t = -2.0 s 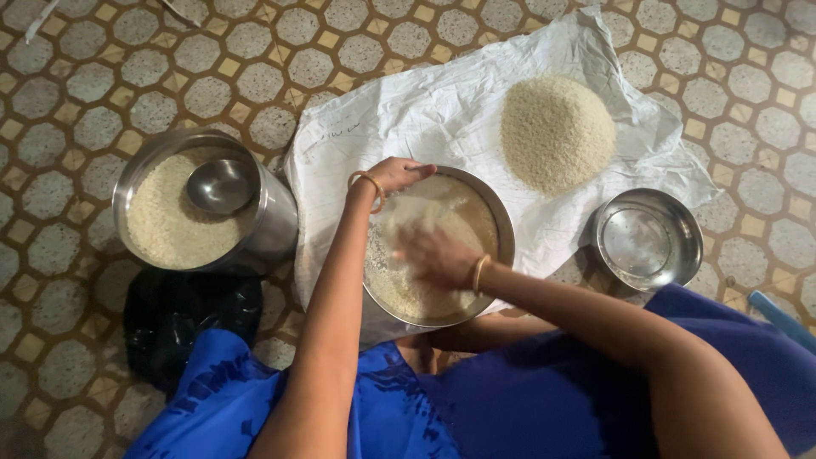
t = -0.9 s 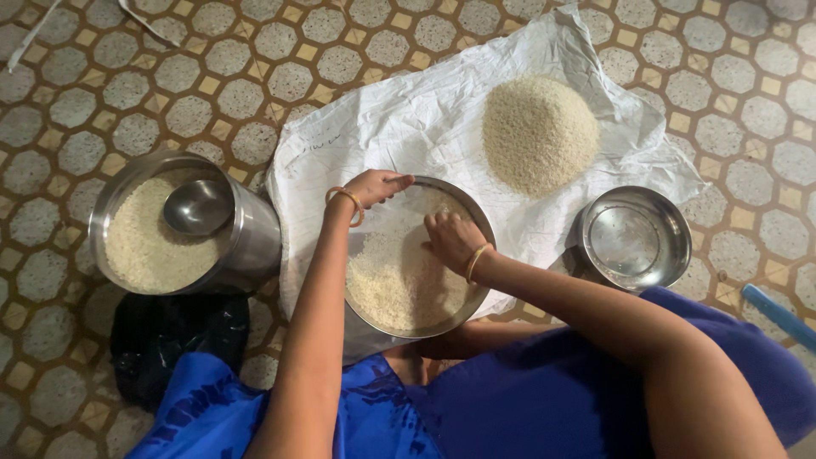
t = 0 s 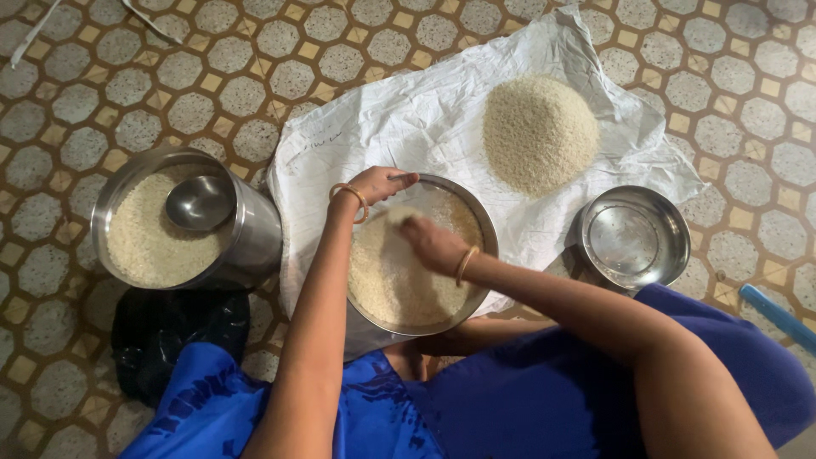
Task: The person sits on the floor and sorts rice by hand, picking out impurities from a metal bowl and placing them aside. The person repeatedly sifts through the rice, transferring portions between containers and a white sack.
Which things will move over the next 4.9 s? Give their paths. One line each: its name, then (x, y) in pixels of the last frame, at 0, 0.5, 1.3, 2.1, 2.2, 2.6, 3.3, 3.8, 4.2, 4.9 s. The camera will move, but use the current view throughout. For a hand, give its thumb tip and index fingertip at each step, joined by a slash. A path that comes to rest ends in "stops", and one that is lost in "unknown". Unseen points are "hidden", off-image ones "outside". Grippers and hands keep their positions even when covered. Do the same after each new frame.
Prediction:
right hand: (421, 246)/(394, 230) (398, 304)/(372, 292) (430, 277)/(420, 277) (456, 255)/(451, 260) (464, 257)/(464, 261) (446, 258)/(442, 263) (419, 307)/(418, 307) (396, 307)/(369, 304) (415, 216)/(405, 193) (397, 290)/(384, 287)

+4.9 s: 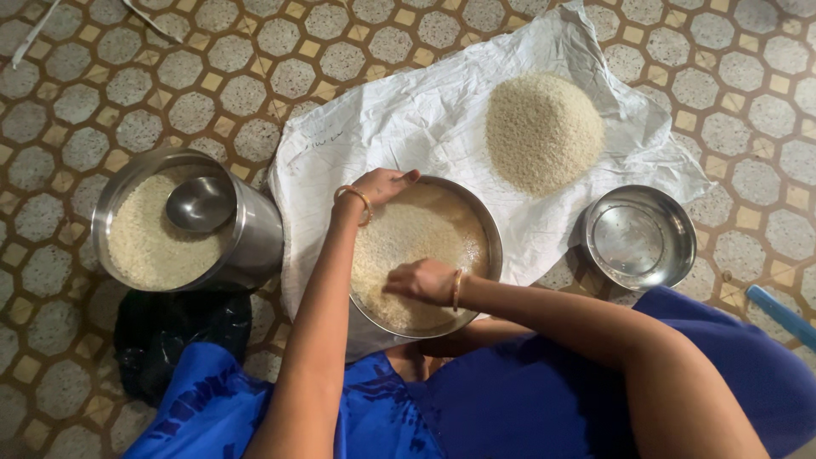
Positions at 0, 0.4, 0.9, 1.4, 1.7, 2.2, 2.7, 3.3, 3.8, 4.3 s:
right hand: (401, 290)/(387, 286) (407, 263)/(388, 227) (418, 227)/(426, 220) (394, 258)/(391, 239) (389, 260)/(385, 217) (405, 279)/(403, 277) (408, 325)/(399, 311) (411, 317)/(399, 313) (398, 321)/(394, 320) (416, 238)/(407, 234)

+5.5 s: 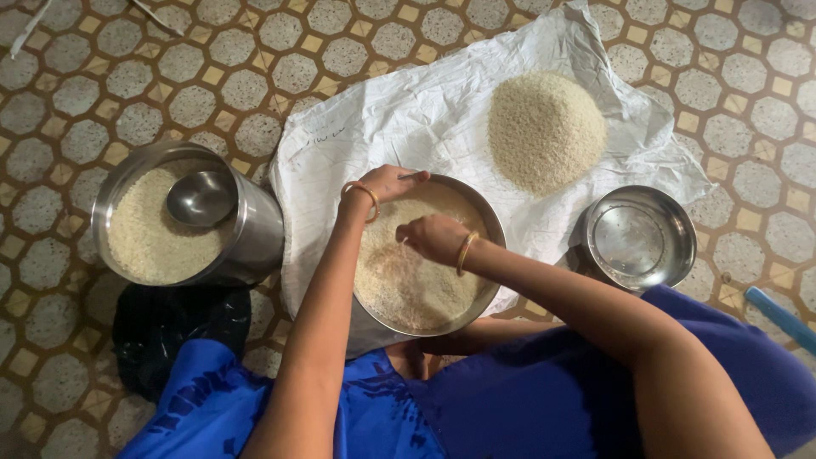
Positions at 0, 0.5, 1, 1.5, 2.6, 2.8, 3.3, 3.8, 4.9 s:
round steel sieve: (426, 255) (425, 256) (424, 254) (426, 255) (422, 255) (417, 236) (454, 117) (652, 62) (639, 32)
left hand: (429, 179)/(418, 179) (427, 181)/(418, 178) (425, 178)/(416, 178) (428, 179)/(418, 179) (418, 182)/(405, 186) (390, 163)/(370, 184) (355, 123)/(366, 128) (475, 234)/(461, 214) (454, 234)/(440, 216)
right hand: (412, 243)/(413, 236) (420, 290)/(426, 286) (407, 314)/(389, 298) (415, 244)/(411, 200) (414, 236)/(411, 224) (448, 178)/(466, 140) (523, 121)/(520, 116) (692, 66)/(740, 40) (670, 28)/(702, 13)

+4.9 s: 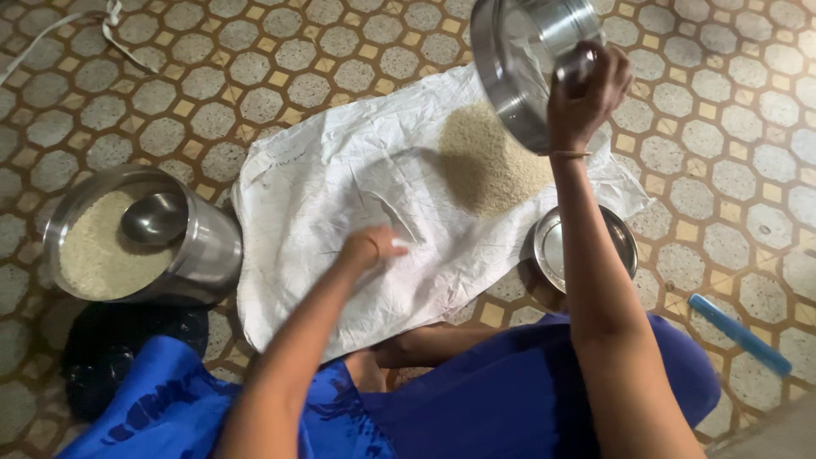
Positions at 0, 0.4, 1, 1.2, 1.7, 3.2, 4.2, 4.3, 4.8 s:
round steel sieve: (533, 64) (401, 165) (323, 238) (315, 235) (340, 226) (350, 219) stops
small steel scoop bowl: (154, 219) (145, 225) (132, 232) (79, 198) (153, 231) (303, 191) (150, 201) (176, 211) (153, 207)
left hand: (403, 252)/(393, 236) (249, 172)/(221, 167) (100, 224)/(92, 214) (58, 202)/(63, 184) (159, 229)/(160, 231) (281, 171)/(289, 152) (138, 191)/(142, 184) (164, 211)/(170, 199) (141, 202)/(143, 199)
right hand: (559, 61)/(578, 47) (466, 148)/(467, 154) (375, 213)/(378, 219) (368, 214)/(371, 217) (392, 213)/(396, 210) (403, 211)/(410, 208) stops

